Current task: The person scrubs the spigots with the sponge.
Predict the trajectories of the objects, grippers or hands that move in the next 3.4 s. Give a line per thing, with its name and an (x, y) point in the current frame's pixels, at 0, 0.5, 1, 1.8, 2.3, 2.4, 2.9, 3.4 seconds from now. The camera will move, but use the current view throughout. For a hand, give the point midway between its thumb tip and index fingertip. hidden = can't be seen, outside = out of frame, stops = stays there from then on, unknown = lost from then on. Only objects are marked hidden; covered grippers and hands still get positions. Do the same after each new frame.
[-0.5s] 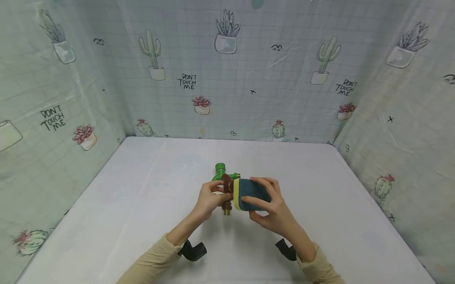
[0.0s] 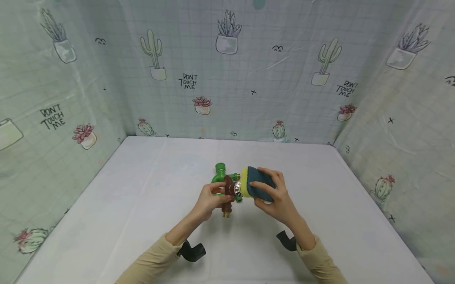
brown spigot: (228, 194) (210, 188) (193, 185) stops
yellow and blue sponge: (258, 184) (275, 184) (290, 188) (287, 188) (284, 187) (284, 187) (281, 184) hidden
left hand: (229, 191) (209, 184) (193, 183) (191, 181) (179, 169) (178, 167) (174, 164) unknown
right hand: (251, 191) (270, 190) (284, 193) (282, 193) (279, 192) (278, 192) (276, 191) unknown

